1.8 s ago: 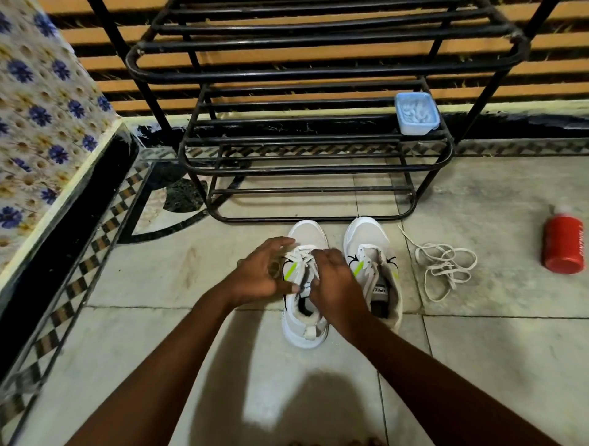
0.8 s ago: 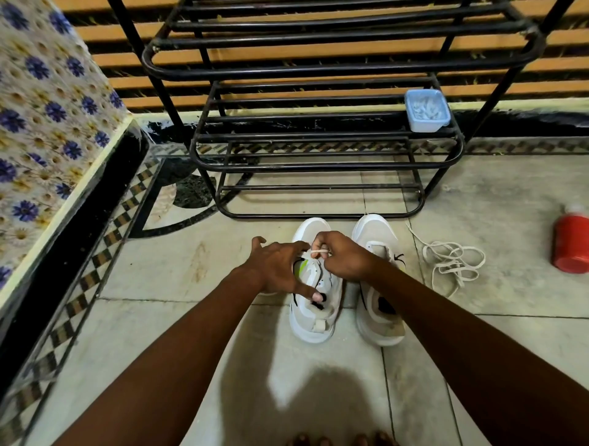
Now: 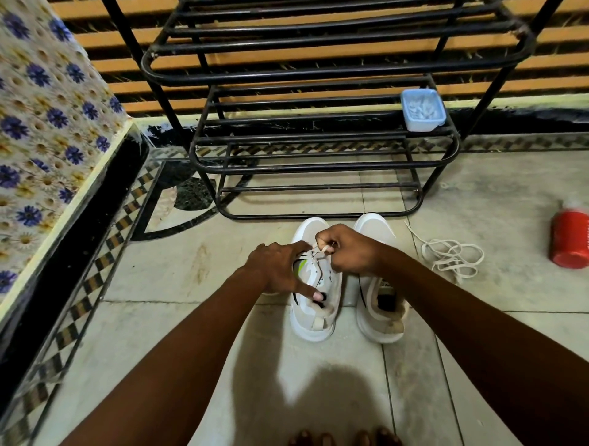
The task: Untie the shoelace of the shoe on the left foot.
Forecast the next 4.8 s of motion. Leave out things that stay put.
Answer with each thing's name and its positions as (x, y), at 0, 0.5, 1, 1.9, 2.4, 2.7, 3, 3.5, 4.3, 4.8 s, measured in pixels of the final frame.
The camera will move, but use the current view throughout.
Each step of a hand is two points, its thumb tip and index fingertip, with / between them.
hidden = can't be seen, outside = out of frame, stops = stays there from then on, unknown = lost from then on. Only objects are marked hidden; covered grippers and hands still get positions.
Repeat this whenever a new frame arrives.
off-white shoelace: (320, 252) (321, 253) (324, 249) (327, 244) (324, 253) (321, 253) (330, 242) (320, 255) (331, 243) (328, 246)
right hand: (336, 263)/(333, 255) (340, 265)/(332, 255) (332, 220)/(331, 227) (349, 212)/(343, 212) (341, 257)/(333, 250) (343, 247)/(329, 245) (360, 206)/(348, 204) (336, 251)/(332, 252) (349, 221)/(346, 220) (344, 239)/(354, 239)

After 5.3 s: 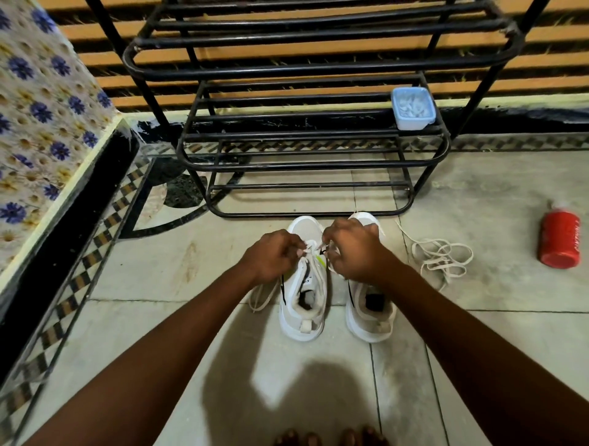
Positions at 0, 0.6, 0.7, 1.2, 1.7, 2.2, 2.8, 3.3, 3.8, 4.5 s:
off-white shoelace: (312, 248) (314, 251) (312, 249) (315, 249) (307, 252) (299, 245) (304, 252) (292, 248) (302, 245) (295, 249)
left hand: (301, 252)/(304, 250) (297, 250)/(304, 247) (291, 245)/(296, 245) (299, 249)/(302, 250) (299, 250)/(296, 251) (269, 210)/(273, 209) (297, 236)/(295, 233) (295, 221)/(290, 220) (286, 223)/(295, 218) (284, 235)/(289, 236)
right hand: (329, 249)/(325, 241) (313, 276)/(312, 271) (315, 276)/(311, 269) (311, 275)/(309, 274) (313, 277)/(310, 272) (309, 284)/(310, 278) (311, 280)/(311, 274) (315, 280)/(308, 254) (313, 279)/(299, 252) (320, 279)/(315, 261)

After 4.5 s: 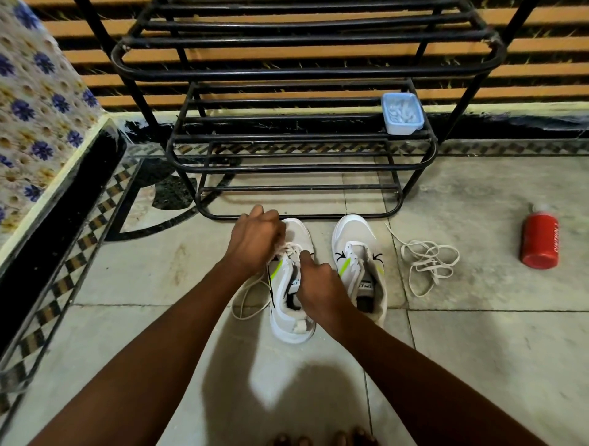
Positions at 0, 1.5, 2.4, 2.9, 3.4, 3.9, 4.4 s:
off-white shoelace: (286, 251) (290, 251) (293, 250) (297, 249) (299, 246) (304, 242) (301, 248)
left hand: (275, 237)/(281, 239) (294, 296)/(284, 238) stops
right hand: (311, 281)/(306, 264) (299, 262)/(294, 259) (301, 250)/(305, 253) (300, 246)/(309, 250) (303, 241)/(313, 246) (321, 208)/(321, 212) (319, 240)/(314, 240)

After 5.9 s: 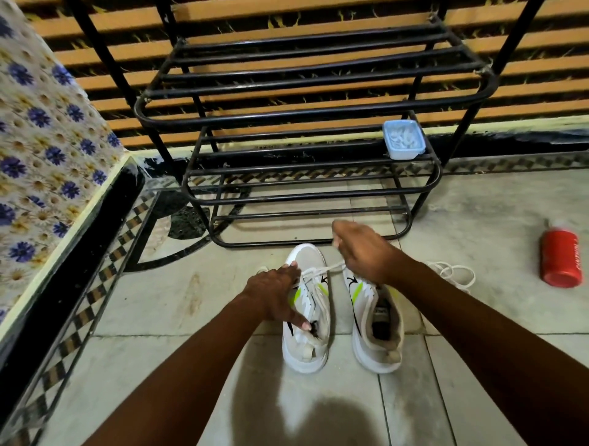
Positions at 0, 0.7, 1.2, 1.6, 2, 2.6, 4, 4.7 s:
off-white shoelace: (320, 270) (335, 270) (338, 273) (322, 273) (300, 276) (301, 277) (288, 276) (299, 274)
left hand: (311, 328)/(300, 267) (313, 329)/(298, 266) (302, 317)/(297, 273) (287, 285)/(291, 278) (279, 278)/(287, 280) (265, 226)/(275, 226) (271, 216)/(276, 227) (281, 255)/(287, 251)
right hand: (341, 241)/(339, 242) (382, 239)/(395, 233) (369, 259)/(364, 254) (372, 260)/(357, 255) (303, 287)/(316, 285) (294, 314)/(304, 295) (294, 313)/(305, 296) (295, 313)/(304, 291)

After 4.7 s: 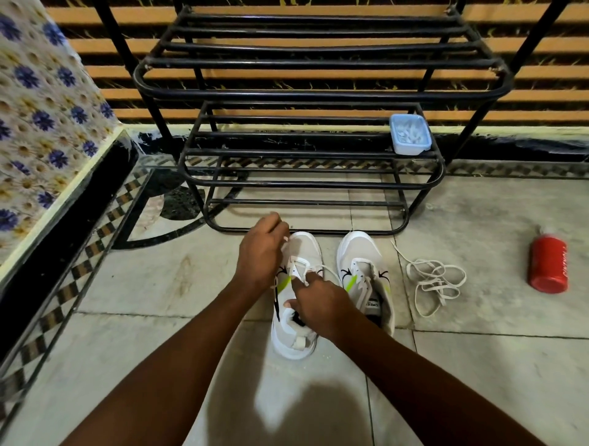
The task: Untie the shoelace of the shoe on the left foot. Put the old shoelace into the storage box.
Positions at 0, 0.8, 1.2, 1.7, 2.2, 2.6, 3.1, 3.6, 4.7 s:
off-white shoelace: (294, 262) (293, 265) (288, 257) (266, 256) (269, 283) (283, 262) (397, 244) (446, 278) (443, 281)
left hand: (277, 241)/(284, 238) (282, 271)/(287, 259) (277, 246)/(280, 252) (259, 211)/(261, 214) (264, 290)/(265, 275) (278, 266)/(277, 266) (397, 243)/(398, 241) (447, 266)/(442, 255) (408, 179)/(411, 160)
right hand: (288, 301)/(298, 279) (288, 300)/(299, 283) (289, 299)/(297, 278) (289, 300)/(298, 283) (288, 299)/(298, 283) (302, 280)/(304, 245) (389, 260)/(389, 256) (467, 293)/(455, 278) (455, 191)/(448, 171)

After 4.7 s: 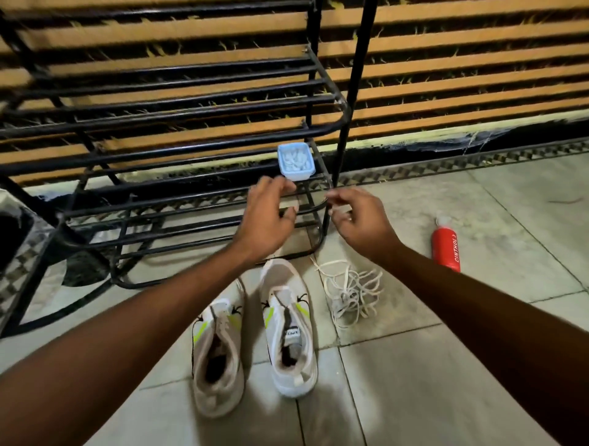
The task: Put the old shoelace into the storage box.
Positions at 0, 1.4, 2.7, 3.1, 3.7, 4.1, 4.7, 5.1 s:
small white plastic box: (296, 166) (166, 298) (199, 351) (183, 338) (86, 368) (89, 379) (110, 375) (123, 366)
blue plastic lid: (295, 159) (165, 294) (207, 349) (190, 338) (123, 387) (120, 412) (138, 409) (138, 409)
bundle of white shoelaces: hidden hidden hidden hidden (81, 366) (85, 377) (108, 371) (119, 354)
left hand: (294, 207)/(293, 189) (145, 294)/(153, 269) (194, 310)/(206, 322) (165, 309)/(195, 327) (71, 367)/(89, 353) (62, 381)/(91, 370) (83, 370)/(100, 364) (95, 355)/(109, 354)
right hand: (336, 211)/(328, 194) (178, 297)/(182, 269) (205, 337)/(194, 312) (187, 324)/(183, 297) (158, 367)/(149, 367) (162, 400)/(135, 396) (110, 385)/(101, 363) (121, 362)/(114, 357)

